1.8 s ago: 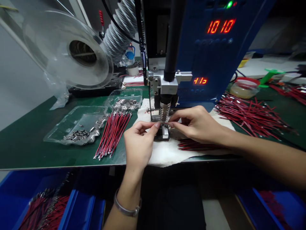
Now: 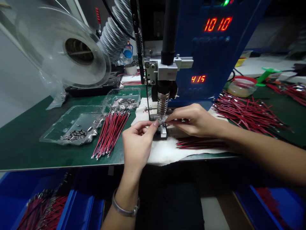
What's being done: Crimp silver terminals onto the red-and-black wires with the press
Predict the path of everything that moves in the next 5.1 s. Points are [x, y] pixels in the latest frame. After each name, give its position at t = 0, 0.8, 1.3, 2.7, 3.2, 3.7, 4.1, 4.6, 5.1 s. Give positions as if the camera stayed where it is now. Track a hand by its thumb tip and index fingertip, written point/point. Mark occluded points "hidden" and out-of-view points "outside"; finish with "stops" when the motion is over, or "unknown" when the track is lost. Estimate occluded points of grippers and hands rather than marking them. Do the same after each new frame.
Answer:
red-and-black wire: [183, 121] [183, 120] [183, 121] [185, 128] [189, 137] [105, 134] [106, 134] hidden hidden
small silver terminal: [160, 122] [158, 121] [158, 122] [170, 123] [172, 135] hidden hidden hidden hidden
red-and-black wire: hidden hidden hidden hidden hidden hidden hidden [199, 141] [194, 133]
left hand: [159, 122]/[156, 126] [156, 121]/[156, 129] [155, 121]/[155, 128] [171, 140]/[171, 139] [186, 148]/[187, 144] [105, 122]/[103, 122] [106, 119]/[102, 124] [70, 126]/[64, 127] [81, 125]/[77, 128]
right hand: [172, 124]/[167, 125] [173, 124]/[168, 126] [173, 125]/[169, 126] [178, 130]/[181, 131] [181, 141]/[179, 138] [187, 139]/[183, 138] [187, 140]/[183, 140] [187, 138]/[184, 141] [180, 133]/[177, 133]

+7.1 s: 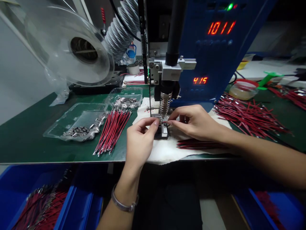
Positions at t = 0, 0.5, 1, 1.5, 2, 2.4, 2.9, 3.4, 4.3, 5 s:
red-and-black wire: [184, 119] [184, 119] [184, 119] [184, 119] [184, 120] [184, 119] [184, 119] [184, 120] [184, 120] [195, 125]
small silver terminal: [160, 121] [161, 120] [161, 121] [161, 122] [161, 122] [160, 122] [160, 122] [161, 123] [161, 122] [123, 96]
left hand: [160, 121]/[159, 120] [161, 121]/[160, 120] [162, 119]/[157, 122] [161, 120]/[156, 122] [161, 120]/[157, 123] [160, 120]/[157, 123] [161, 120]/[157, 123] [160, 121]/[157, 123] [160, 121]/[156, 123] [123, 95]/[121, 95]
right hand: [171, 123]/[169, 123] [171, 123]/[169, 123] [171, 122]/[170, 123] [171, 122]/[170, 123] [172, 123]/[170, 123] [171, 122]/[170, 123] [171, 123]/[170, 124] [171, 122]/[170, 123] [171, 123]/[170, 122] [181, 131]/[177, 133]

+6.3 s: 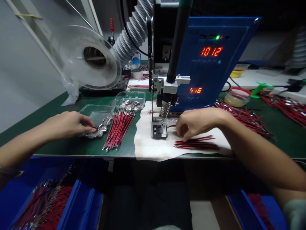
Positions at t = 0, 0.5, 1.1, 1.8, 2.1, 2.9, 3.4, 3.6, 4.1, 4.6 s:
red-and-black wire: [194, 139] [194, 137] [190, 138] [182, 126] [182, 125] [181, 124] stops
small silver terminal: [96, 128] [96, 113] [157, 116] [160, 122] [161, 122] stops
left hand: [97, 131]/[93, 129] [97, 117]/[94, 118] [159, 117]/[157, 116] [159, 122]/[160, 122] [161, 123]/[161, 123] [161, 122]/[158, 124] stops
right hand: [185, 140]/[184, 139] [185, 138]/[185, 140] [181, 138]/[180, 140] [173, 125]/[173, 127] [171, 126]/[170, 128] stops

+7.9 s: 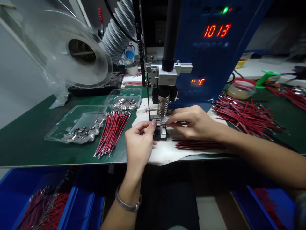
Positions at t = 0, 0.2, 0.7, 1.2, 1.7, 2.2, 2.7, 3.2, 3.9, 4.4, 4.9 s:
red-and-black wire: [183, 123] [183, 123] [183, 123] [183, 123] [183, 123] [183, 123] [189, 143] [132, 131] [108, 134] hidden hidden
small silver terminal: [158, 122] [158, 122] [158, 123] [158, 123] [158, 123] [158, 123] [174, 132] [123, 102] hidden hidden hidden
red-and-black wire: hidden hidden hidden hidden hidden hidden hidden hidden [195, 142] [195, 138] [188, 131]
left hand: [158, 121]/[156, 126] [156, 120]/[156, 127] [156, 120]/[156, 126] [156, 120]/[156, 127] [156, 121]/[156, 126] [155, 120]/[156, 127] [184, 150]/[184, 144] [134, 127]/[132, 122] [111, 121]/[104, 122] [79, 125]/[75, 124] [95, 126]/[87, 127]
right hand: [173, 125]/[168, 126] [173, 125]/[168, 127] [172, 126]/[167, 127] [172, 126]/[167, 127] [172, 126]/[167, 126] [173, 125]/[168, 126] [180, 139]/[183, 141] [180, 138]/[185, 136] [185, 139]/[182, 142] [184, 135]/[176, 139] [179, 129]/[174, 130]

